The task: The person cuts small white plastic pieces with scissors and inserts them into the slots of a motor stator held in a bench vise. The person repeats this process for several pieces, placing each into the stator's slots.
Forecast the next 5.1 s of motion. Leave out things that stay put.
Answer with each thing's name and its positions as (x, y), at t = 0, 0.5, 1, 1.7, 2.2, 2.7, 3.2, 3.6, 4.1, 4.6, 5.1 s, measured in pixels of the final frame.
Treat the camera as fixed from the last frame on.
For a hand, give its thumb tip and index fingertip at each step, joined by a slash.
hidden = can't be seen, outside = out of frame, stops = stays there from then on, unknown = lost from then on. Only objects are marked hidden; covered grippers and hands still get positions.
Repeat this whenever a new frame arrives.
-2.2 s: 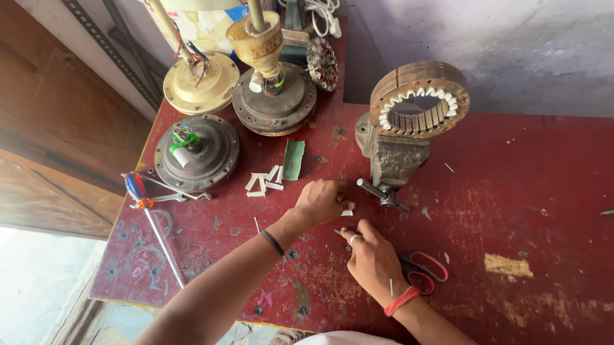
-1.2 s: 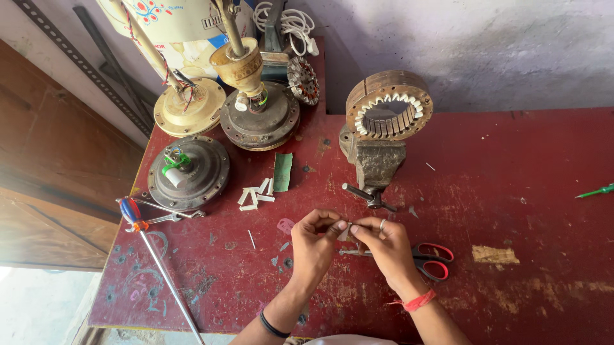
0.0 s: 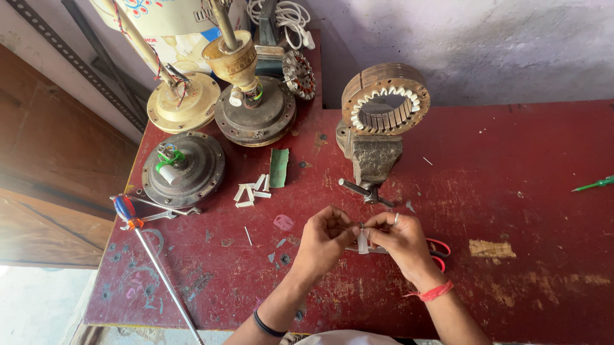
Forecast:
red and black handled scissors: (428, 254) (416, 254) (363, 239) (375, 268) (360, 300) (353, 298) (363, 300) (353, 289) (360, 293) (368, 294) (366, 294)
small white plastic insulation piece: (363, 241) (328, 234) (343, 230) (339, 223) (340, 223) (341, 222) (337, 220) (352, 222) (356, 229) (360, 237) (352, 229)
left hand: (355, 230)/(350, 225) (317, 225)/(317, 229) (347, 247)/(336, 220) (343, 266)/(336, 224) (341, 271)/(347, 224) (337, 282)/(335, 226) (343, 273)/(343, 227) (344, 270)/(334, 232) (350, 263)/(356, 216) (354, 262)/(357, 217) (353, 265)/(362, 222)
right hand: (368, 232)/(365, 229) (362, 255)/(364, 244) (359, 242)/(359, 234) (350, 254)/(351, 249) (346, 251)/(348, 251) (352, 249)/(348, 226) (347, 246)/(348, 247) (352, 246)/(353, 247) (357, 253)/(361, 243) (360, 252)/(362, 241) (363, 252)/(366, 240)

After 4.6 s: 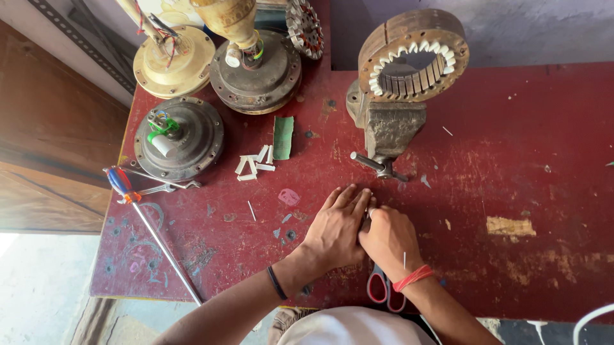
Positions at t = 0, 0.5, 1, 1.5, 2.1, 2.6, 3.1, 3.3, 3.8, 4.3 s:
red and black handled scissors: (380, 274) (376, 273) (404, 261) (410, 231) (400, 235) (440, 236) (434, 237) (433, 237) (434, 260) (424, 252)
small white plastic insulation piece: (368, 213) (360, 204) (352, 195) (347, 213) (348, 217) (347, 214) (346, 212) (347, 208) (345, 206) (339, 199)
left hand: (362, 239)/(366, 192) (361, 241)/(372, 197) (357, 207)/(346, 189) (333, 219)/(350, 204) (351, 222)/(337, 196) (349, 227)/(341, 176) (358, 225)/(340, 170) (353, 223)/(342, 172) (347, 215)/(347, 204) (345, 214)/(352, 202)
right hand: (368, 228)/(370, 216) (371, 228)/(374, 216) (389, 222)/(387, 204) (394, 222)/(389, 205) (380, 227)/(380, 216) (369, 220)/(376, 219) (368, 220)/(378, 220) (366, 219)/(377, 220) (375, 219)/(380, 218) (364, 215)/(369, 216)

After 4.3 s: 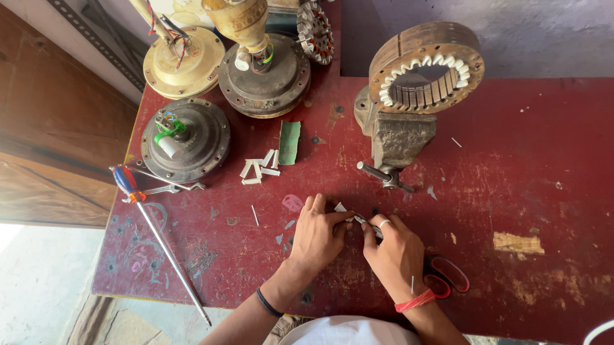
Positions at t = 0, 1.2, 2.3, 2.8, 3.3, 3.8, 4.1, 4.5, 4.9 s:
red and black handled scissors: (426, 266) (428, 265) (405, 260) (405, 263) (410, 270) (405, 268) (403, 264) (419, 260) (420, 227)
left hand: (346, 224)/(354, 212) (342, 219)/(329, 197) (342, 221)/(327, 195) (341, 221)/(326, 198) (343, 221)/(326, 198) (343, 219)/(326, 197) (342, 220)/(326, 196) (342, 215)/(331, 201) (339, 225)/(335, 199)
right hand: (365, 226)/(371, 227) (365, 224)/(372, 223) (348, 221)/(360, 225) (350, 218)/(359, 221) (354, 223)/(363, 226) (351, 223)/(360, 225) (349, 218)/(357, 221) (356, 215)/(366, 220) (361, 217)/(358, 214)

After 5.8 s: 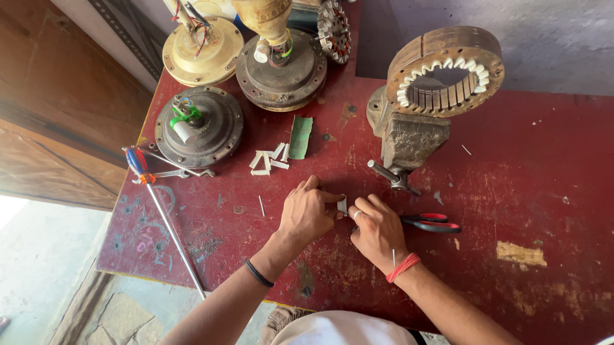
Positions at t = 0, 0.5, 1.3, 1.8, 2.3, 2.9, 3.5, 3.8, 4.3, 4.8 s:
red and black handled scissors: (409, 220) (416, 226) (429, 237) (417, 217) (414, 218) (416, 226) (419, 236) (423, 230) (416, 223) (409, 230)
left hand: (338, 218)/(342, 197) (338, 217)/(344, 196) (337, 202)/(342, 196) (339, 197)/(345, 195) (350, 195)/(344, 180) (354, 199)/(339, 185) (330, 202)/(340, 192) (343, 205)/(327, 187) (342, 199)/(329, 174) (346, 194)/(333, 171)
right hand: (364, 226)/(359, 220) (368, 223)/(364, 221) (376, 218)/(372, 214) (367, 211)/(361, 202) (366, 216)/(359, 203) (368, 214)/(363, 212) (367, 220)/(365, 218) (360, 206)/(364, 205) (357, 202)/(362, 204) (357, 198)/(359, 198)

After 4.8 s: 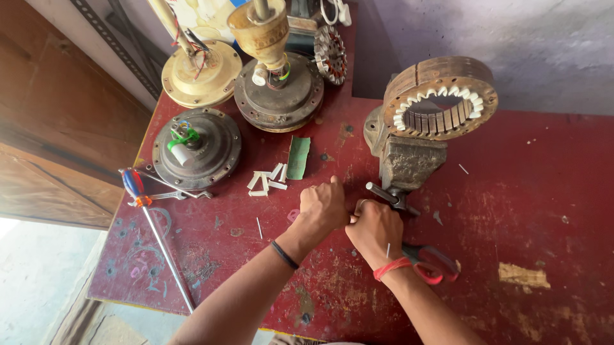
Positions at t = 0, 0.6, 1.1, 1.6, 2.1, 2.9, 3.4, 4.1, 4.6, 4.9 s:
red and black handled scissors: (407, 252) (507, 304) (524, 308) (518, 301) (475, 256) (482, 249) stops
small white plastic insulation piece: hidden hidden (335, 212) (340, 96) (357, 91) (379, 96) (396, 113) (402, 122) (405, 138) (392, 137)
left hand: (343, 212)/(330, 189) (339, 228)/(338, 210) (338, 213)/(340, 204) (344, 95)/(342, 100) (348, 79)/(372, 78) (383, 91)/(392, 73) (386, 111)/(401, 96) (395, 119)/(397, 110) (398, 130)/(391, 135) (403, 142)/(399, 143)
right hand: (354, 218)/(356, 217) (454, 241)/(455, 241) (474, 238)/(477, 234) (470, 235)/(474, 233) (465, 241)/(471, 240) (387, 103)/(399, 91) (402, 121)/(413, 106) (404, 129)/(412, 122) (405, 144)/(409, 143) (405, 151)/(407, 151)

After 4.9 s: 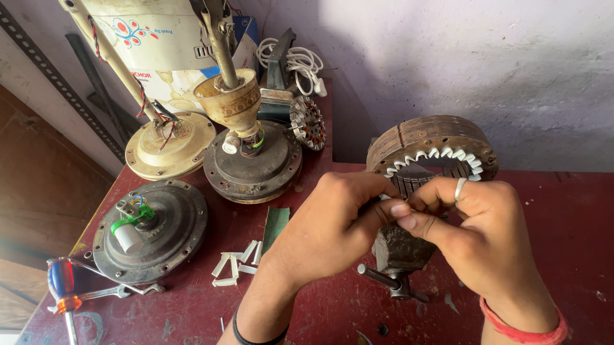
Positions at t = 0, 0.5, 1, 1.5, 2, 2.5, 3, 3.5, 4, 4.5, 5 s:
small white plastic insulation piece: (387, 198) (403, 196) (408, 197) (410, 195) (408, 191) (409, 204) (399, 198) (398, 197) (397, 198) (404, 208) (398, 200)
left hand: (405, 208)/(397, 208) (392, 189)/(391, 199) (400, 195)/(399, 196) (395, 179)/(386, 194) (403, 184)/(398, 206) (368, 175)/(354, 202) (393, 202)/(368, 191) (388, 201)/(371, 193) (384, 203)/(374, 186) (383, 247)/(398, 213) (388, 277)/(398, 207)
right hand: (406, 215)/(408, 215) (413, 203)/(409, 186) (418, 202)/(412, 201) (408, 206)/(414, 174) (405, 201)/(410, 186) (412, 212)/(417, 199) (397, 204)/(398, 199) (400, 202)/(402, 200) (400, 204)/(403, 201) (397, 210)/(400, 199) (401, 210)/(400, 196)

